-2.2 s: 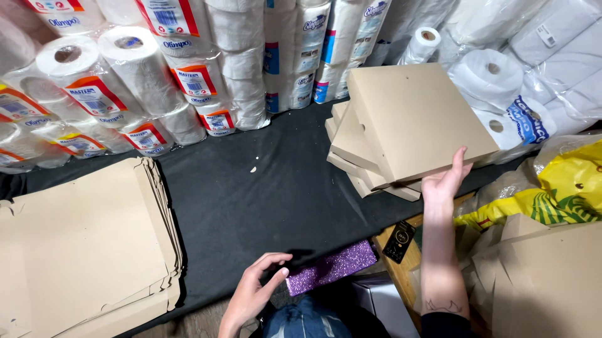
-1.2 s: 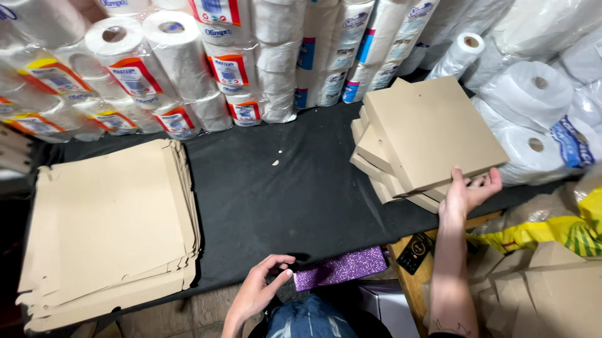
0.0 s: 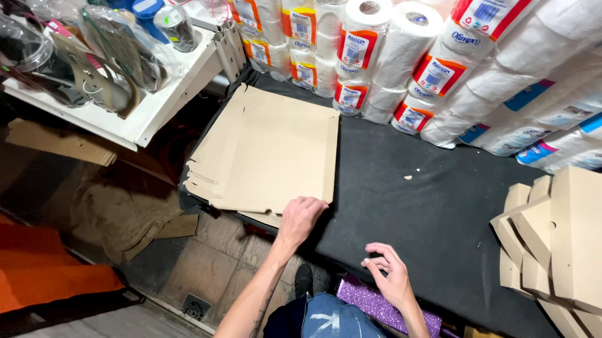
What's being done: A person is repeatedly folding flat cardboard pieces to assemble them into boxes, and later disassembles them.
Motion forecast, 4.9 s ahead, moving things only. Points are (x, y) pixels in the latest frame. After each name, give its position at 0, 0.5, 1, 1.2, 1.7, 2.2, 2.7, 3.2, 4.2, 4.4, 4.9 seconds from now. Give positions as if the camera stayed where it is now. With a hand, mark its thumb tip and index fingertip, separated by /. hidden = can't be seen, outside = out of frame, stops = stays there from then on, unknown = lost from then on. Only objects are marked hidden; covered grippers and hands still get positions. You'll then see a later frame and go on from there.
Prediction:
brown cardboard box blank: (268, 150) (320, 217) (327, 204) (363, 210) (410, 220) (407, 209) (416, 203) (420, 204) (416, 204) (417, 205) (425, 200)
brown cardboard box blank: hidden (260, 145) (247, 145) (251, 162) (260, 157) (266, 150) stops
left hand: (328, 209)/(324, 207) (386, 265)/(380, 251) (233, 185)/(216, 180) (227, 178)/(205, 183) (215, 190)/(215, 193) (378, 275)/(379, 260) (412, 265)/(408, 264) (419, 265)/(414, 268) (366, 271)/(374, 265) (366, 283)/(381, 268) (394, 261)/(385, 261)
right hand: (367, 261)/(365, 251) (391, 254)/(383, 248) (396, 238)/(396, 230) (433, 263)/(441, 257) (449, 293)/(459, 287) (442, 299)/(432, 275) (432, 286)/(430, 282) (433, 278)/(442, 273) (381, 272)/(379, 257) (394, 282)/(399, 272) (397, 282)/(400, 283)

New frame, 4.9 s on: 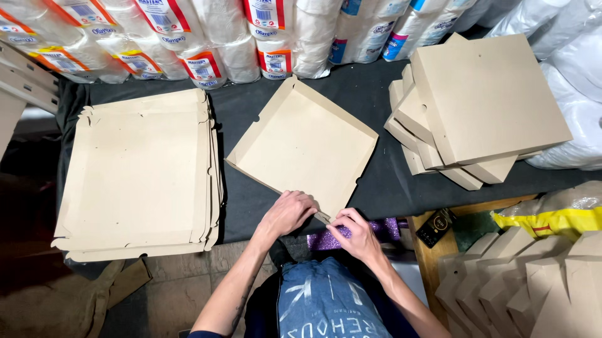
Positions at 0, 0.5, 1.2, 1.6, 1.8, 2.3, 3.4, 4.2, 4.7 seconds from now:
left hand: (319, 211)/(313, 214) (321, 213)/(314, 215) (292, 215)/(293, 214) (317, 245)/(321, 221) (312, 221)/(309, 215) (332, 207)/(326, 211) (314, 241)/(323, 225) (314, 214)/(308, 216) (314, 216)/(309, 214)
right hand: (330, 227)/(333, 226) (331, 226)/(334, 224) (362, 200)/(352, 197) (347, 220)/(343, 202) (341, 234)/(339, 228) (348, 217)/(350, 209) (326, 224)/(322, 214) (322, 223)/(326, 223) (317, 218)/(318, 217)

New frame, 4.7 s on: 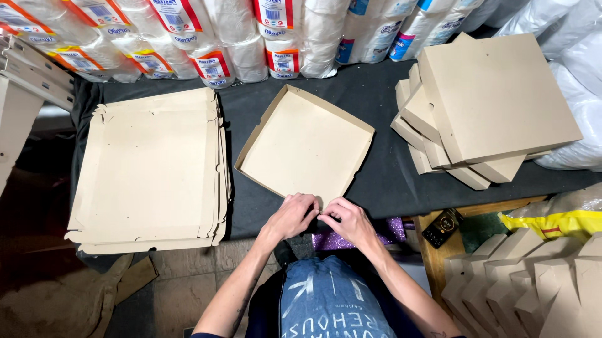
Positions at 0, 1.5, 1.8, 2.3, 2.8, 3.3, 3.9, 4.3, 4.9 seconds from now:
brown cardboard box blank: (306, 150) (451, 130) (545, 96) (510, 100) stops
brown cardboard box blank: (148, 167) (148, 167) (148, 167) (148, 167) (148, 167) (145, 178) (226, 181) (302, 169) (307, 157)
left hand: (320, 214)/(316, 212) (359, 211)/(361, 180) (351, 225)/(357, 218) (316, 220)/(321, 218) (223, 219)/(209, 209) (205, 229)/(200, 222) (299, 216)/(294, 211) (319, 231)/(336, 218) (340, 214)/(333, 218)
right hand: (323, 216)/(324, 215) (501, 204)/(489, 203) outside/(596, 136) (570, 120)/(582, 138) (450, 160)/(448, 171) (346, 213)/(344, 215) (316, 222)/(306, 201) (372, 217)/(360, 212) (354, 216)/(353, 212)

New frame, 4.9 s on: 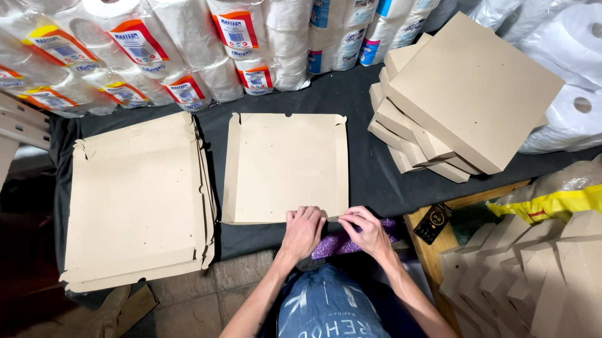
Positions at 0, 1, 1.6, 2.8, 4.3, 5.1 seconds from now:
brown cardboard box blank: (286, 168) (284, 168) (293, 161) (286, 150) (290, 163) (293, 159)
left hand: (326, 220)/(320, 225) (322, 225)/(320, 221) (273, 233)/(272, 230) (314, 212)/(310, 214) (314, 213)/(309, 218) (271, 225)/(274, 213)
right hand: (340, 221)/(339, 218) (341, 218)/(339, 211) (304, 235)/(294, 219) (316, 217)/(313, 204) (337, 231)/(341, 229) (350, 204)/(345, 201)

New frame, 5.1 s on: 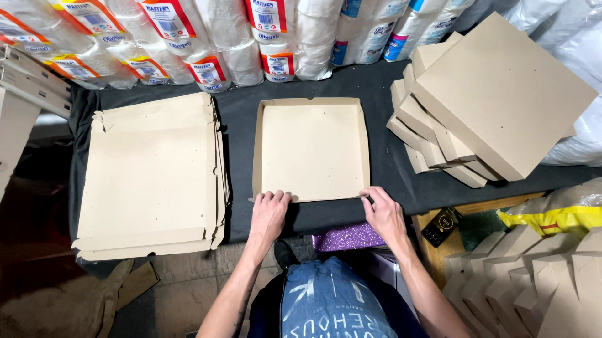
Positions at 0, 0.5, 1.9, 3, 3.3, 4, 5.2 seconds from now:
brown cardboard box blank: (311, 150) (298, 158) (298, 154) (330, 140) (395, 135) (533, 79) (512, 86)
brown cardboard box blank: (149, 172) (149, 172) (149, 172) (149, 172) (149, 172) (149, 172) (139, 181)
left hand: (281, 214)/(286, 203) (322, 239)/(327, 219) (315, 222)/(311, 213) (259, 211)/(266, 184) (295, 209)/(305, 200) (339, 238)/(346, 223) (199, 219)/(202, 229)
right hand: (364, 201)/(359, 197) (339, 223)/(338, 199) (327, 220)/(327, 213) (387, 218)/(382, 181) (437, 210)/(424, 194) (568, 114)/(588, 140) (308, 238)/(307, 233)

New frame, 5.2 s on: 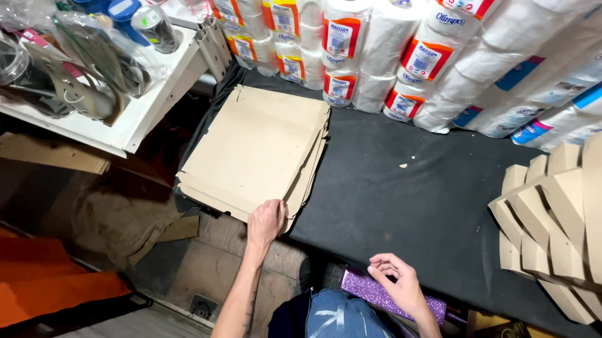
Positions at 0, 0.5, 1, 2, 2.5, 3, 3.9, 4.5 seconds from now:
brown cardboard box blank: (256, 150) (320, 179) (350, 177) (405, 213) (397, 207) (403, 199) (407, 197) (405, 193)
brown cardboard box blank: hidden (262, 196) (279, 196) (260, 152) (265, 143) stops
left hand: (282, 203)/(278, 212) (368, 234)/(362, 237) (321, 284)/(313, 263) (304, 216)/(288, 190) (329, 220)/(324, 203) (403, 262)/(399, 261) (410, 260)/(409, 259) (332, 237)/(338, 228)
right hand: (370, 270)/(370, 264) (381, 229)/(380, 215) (405, 218)/(400, 206) (443, 264)/(457, 257) (430, 260)/(439, 245) (435, 281)/(430, 278) (423, 268)/(421, 268) (450, 263)/(442, 257)

